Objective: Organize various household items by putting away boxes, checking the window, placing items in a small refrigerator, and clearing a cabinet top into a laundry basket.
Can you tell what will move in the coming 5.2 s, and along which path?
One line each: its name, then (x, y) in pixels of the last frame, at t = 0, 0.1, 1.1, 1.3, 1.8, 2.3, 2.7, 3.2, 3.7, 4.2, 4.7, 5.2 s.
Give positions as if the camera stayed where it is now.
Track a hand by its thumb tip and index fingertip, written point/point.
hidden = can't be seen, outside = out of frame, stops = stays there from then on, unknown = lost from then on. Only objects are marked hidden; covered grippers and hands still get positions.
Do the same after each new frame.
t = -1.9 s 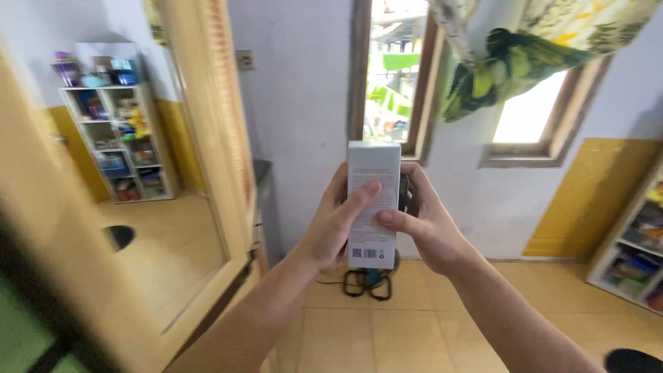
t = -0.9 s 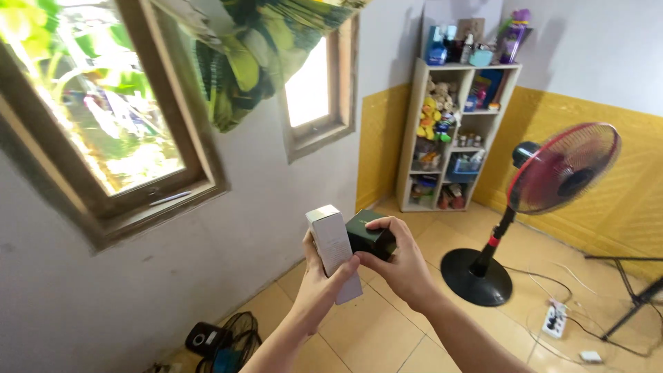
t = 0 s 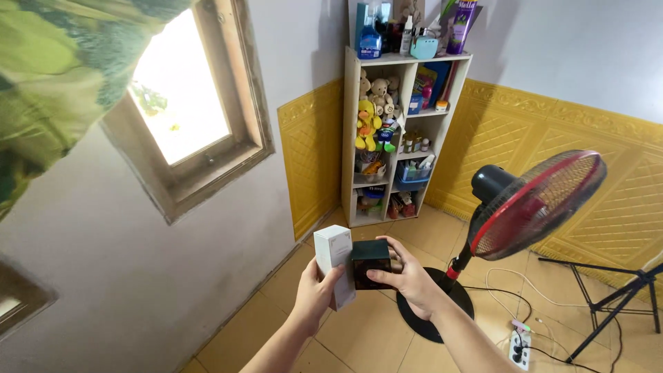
tall white carton: (335, 265) (337, 255) (374, 174) (374, 164) (378, 164) (374, 173) hidden hidden hidden hidden hidden hidden
dark green box: (371, 264) (370, 248) (394, 158) (392, 147) (394, 152) (389, 156) (383, 163) (378, 163) (373, 163) stops
left hand: (340, 268)/(336, 257) (341, 255)/(336, 245) (376, 178)/(373, 174) (376, 168)/(372, 162) (382, 165)/(379, 162) (374, 176)/(373, 167) (368, 178)/(361, 175) (363, 177)/(360, 171) (371, 188)/(367, 175) (370, 178)/(366, 166) (368, 176)/(356, 172) (363, 176)/(355, 177)
right hand: (370, 274)/(375, 240) (371, 261)/(376, 230) (395, 182)/(397, 170) (394, 173)/(394, 161) (395, 179)/(399, 166) (386, 180)/(392, 166) (380, 183)/(386, 171) (374, 171)/(378, 167) (371, 177)/(378, 170) (372, 170)/(377, 166) (368, 177)/(371, 172) (369, 174)/(370, 171)

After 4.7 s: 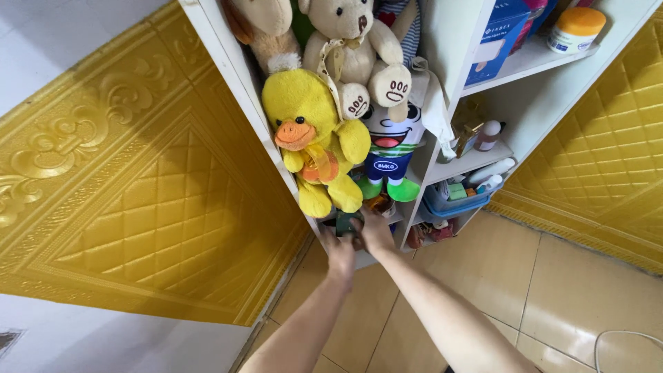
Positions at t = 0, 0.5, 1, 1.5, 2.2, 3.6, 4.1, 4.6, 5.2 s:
dark green box: (348, 223) (352, 221) (345, 215) (335, 228) (367, 214) (340, 224) (340, 224) hidden hidden
left hand: (350, 231)/(325, 216) (340, 226)/(325, 218) (348, 226)/(341, 215) (345, 240)/(337, 230) (368, 213)/(363, 208) (350, 289)/(347, 287) (202, 341)/(153, 327) outside unknown
right hand: (353, 219)/(358, 204) (354, 215)/(355, 203) (350, 199)/(351, 188) (338, 222)/(346, 206) (374, 194)/(380, 182) (372, 271)/(368, 225) (256, 327)/(233, 268) outside unknown

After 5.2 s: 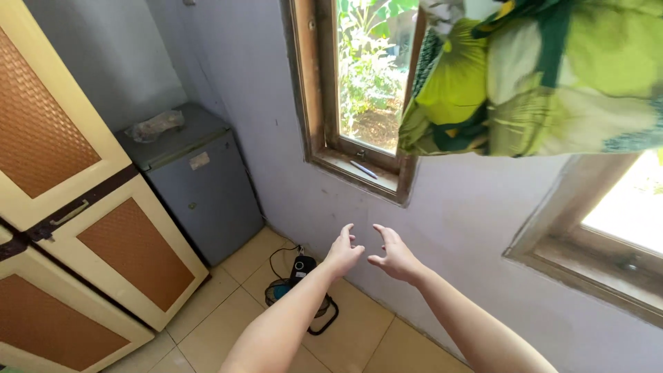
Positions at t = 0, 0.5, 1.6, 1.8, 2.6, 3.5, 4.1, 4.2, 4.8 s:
wood-framed glass window sash: (370, 78) (370, 78) (370, 78) (369, 38) (400, 57) (421, 74) (427, 80) (428, 80) (427, 93)
blue and white pen: (364, 170) (364, 170) (364, 170) (363, 167) (360, 154) (393, 156) (390, 154) stops
left hand: (363, 249)/(351, 224) (351, 203)/(340, 186) (341, 142)/(336, 134) (346, 127)/(339, 119) (360, 115)/(345, 106) (363, 111)/(351, 102) (362, 110)/(348, 100) (362, 110)/(348, 100) (352, 136)/(343, 127)
right hand: (367, 260)/(375, 224) (347, 203)/(355, 186) (372, 167)/(369, 171) (375, 172)/(367, 178) (373, 184)/(383, 178) (400, 179)/(402, 182) (398, 178)/(398, 181) (397, 178)/(399, 181) (396, 176)/(408, 166)

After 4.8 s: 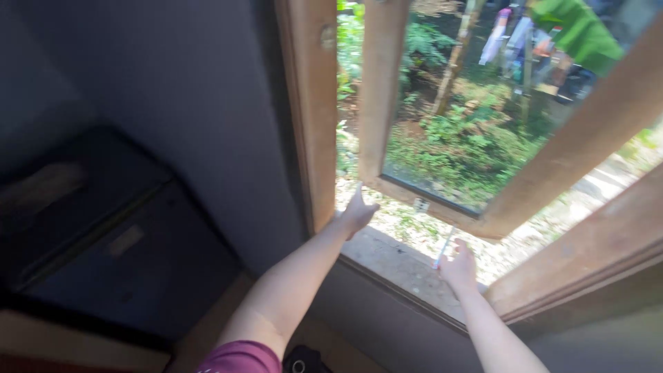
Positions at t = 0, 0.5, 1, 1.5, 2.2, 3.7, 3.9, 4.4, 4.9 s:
clear plastic bag of snacks: (39, 192) (39, 192) (39, 192) (39, 192) (69, 203) (95, 177) (91, 180) (73, 181) (85, 190)
yellow and white sachets: hidden hidden hidden hidden hidden (52, 202) (59, 208) (28, 204) (43, 190)
left hand: (380, 206)/(360, 183) (314, 291)/(312, 274) (137, 356)/(146, 333) (58, 294)/(31, 274) (73, 247)/(44, 249) (78, 195)/(83, 182) (81, 198)/(78, 186) (42, 191)/(58, 195) (39, 198)/(68, 200)
right hand: (441, 255)/(457, 238) (383, 256)/(392, 237) (196, 313)/(203, 286) (103, 292)/(100, 268) (76, 199)/(85, 189) (96, 187)/(95, 191) (94, 197)/(107, 197) (61, 212)/(72, 207) (77, 192)/(80, 179)

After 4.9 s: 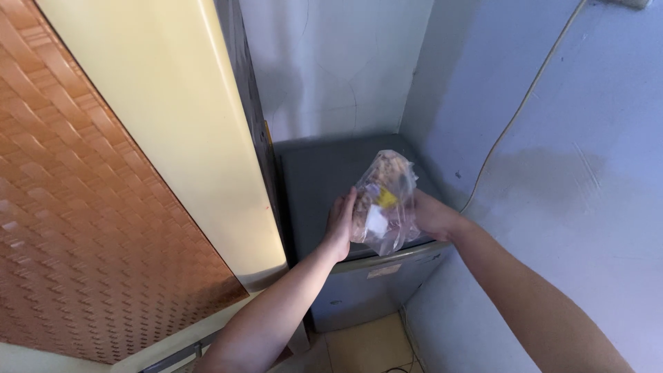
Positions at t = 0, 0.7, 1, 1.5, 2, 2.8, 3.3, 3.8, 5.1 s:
clear plastic bag of snacks: (382, 202) (353, 208) (344, 210) (356, 221) (348, 259) (308, 335) (283, 336) (322, 354) (350, 369)
yellow and white sachets: (381, 207) (413, 195) (379, 212) stops
gray mini refrigerator door: (373, 288) (373, 288) (373, 288) (373, 288) (373, 288) (390, 273) (387, 266) (423, 282) (468, 342)
left hand: (349, 190)/(357, 196) (334, 211)/(326, 214) (323, 215)/(304, 225) (344, 230)/(340, 215) (360, 236)/(361, 222) (324, 320)/(317, 294) (295, 324)/(293, 298) (332, 327)/(328, 305) outside/(363, 359)
right hand: (385, 209)/(383, 190) (419, 189)/(419, 186) (403, 201)/(404, 187) (367, 206)/(363, 180) (361, 233)/(349, 217) (326, 280)/(320, 260) (326, 272)/(325, 252) (378, 324)/(380, 319) outside/(369, 359)

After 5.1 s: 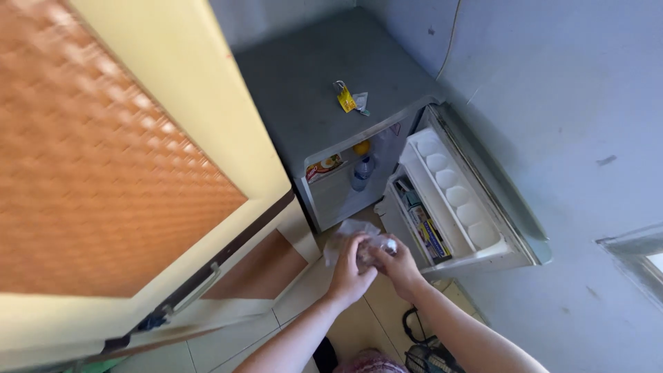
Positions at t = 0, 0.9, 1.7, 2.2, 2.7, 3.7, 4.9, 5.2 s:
clear plastic bag of snacks: (358, 246) (364, 174) (347, 160) (353, 163) (347, 162) (352, 168) stops
left hand: (373, 270)/(368, 239) (365, 192)/(347, 180) (342, 185)/(329, 170) (335, 188)/(322, 171) (335, 189)/(321, 170) (346, 183)/(341, 170) (349, 212)/(347, 203) (374, 201)/(373, 181)
right hand: (371, 249)/(373, 238) (367, 194)/(370, 188) (351, 175)/(353, 155) (352, 171)/(350, 156) (339, 175)/(355, 158) (352, 180)/(359, 168) (351, 204)/(356, 194) (390, 199)/(396, 176)

